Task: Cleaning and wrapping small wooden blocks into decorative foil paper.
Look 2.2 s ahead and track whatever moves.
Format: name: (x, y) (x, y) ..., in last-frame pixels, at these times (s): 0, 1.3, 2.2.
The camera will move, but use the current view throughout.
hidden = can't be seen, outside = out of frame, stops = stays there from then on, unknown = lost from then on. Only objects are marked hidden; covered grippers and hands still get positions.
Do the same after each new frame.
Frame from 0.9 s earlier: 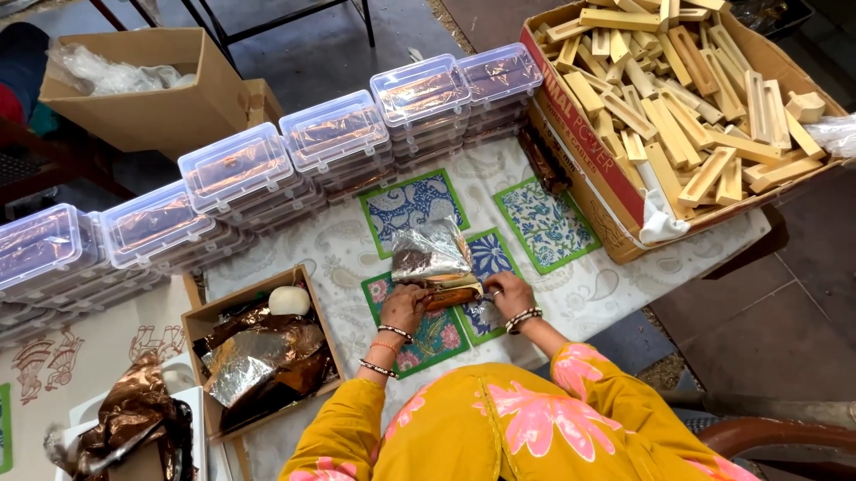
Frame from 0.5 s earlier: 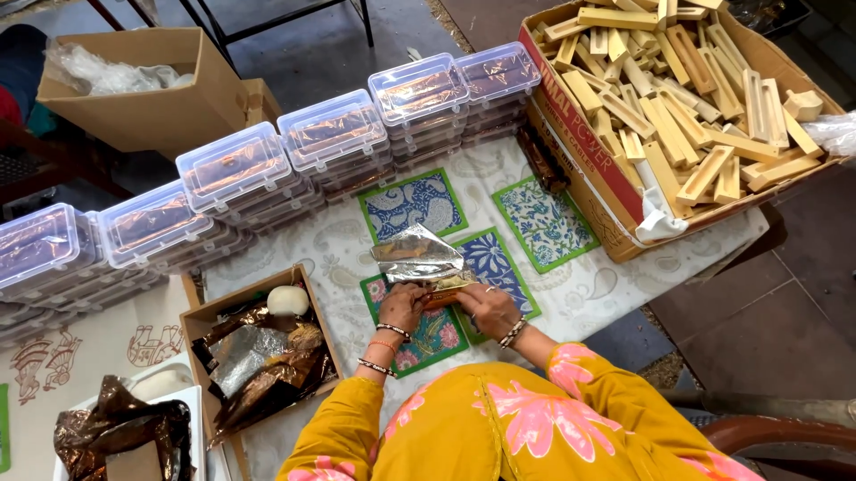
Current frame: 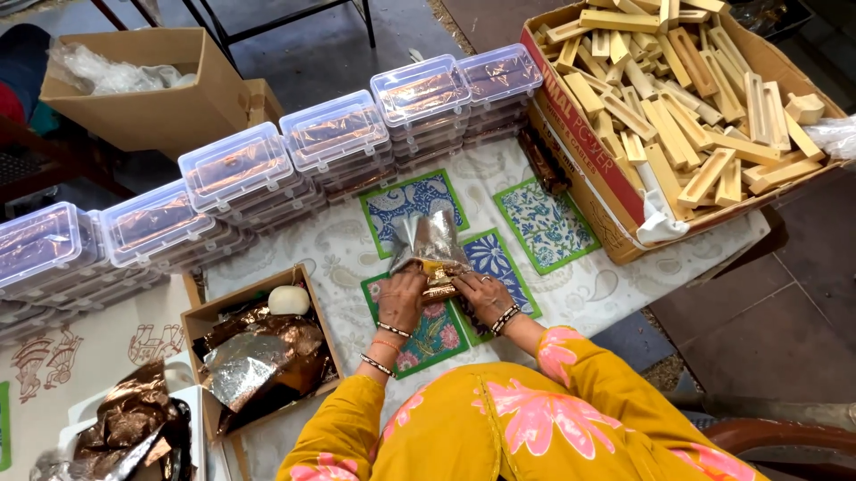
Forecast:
copper and silver foil sheet: (429, 251) (433, 259) (435, 268)

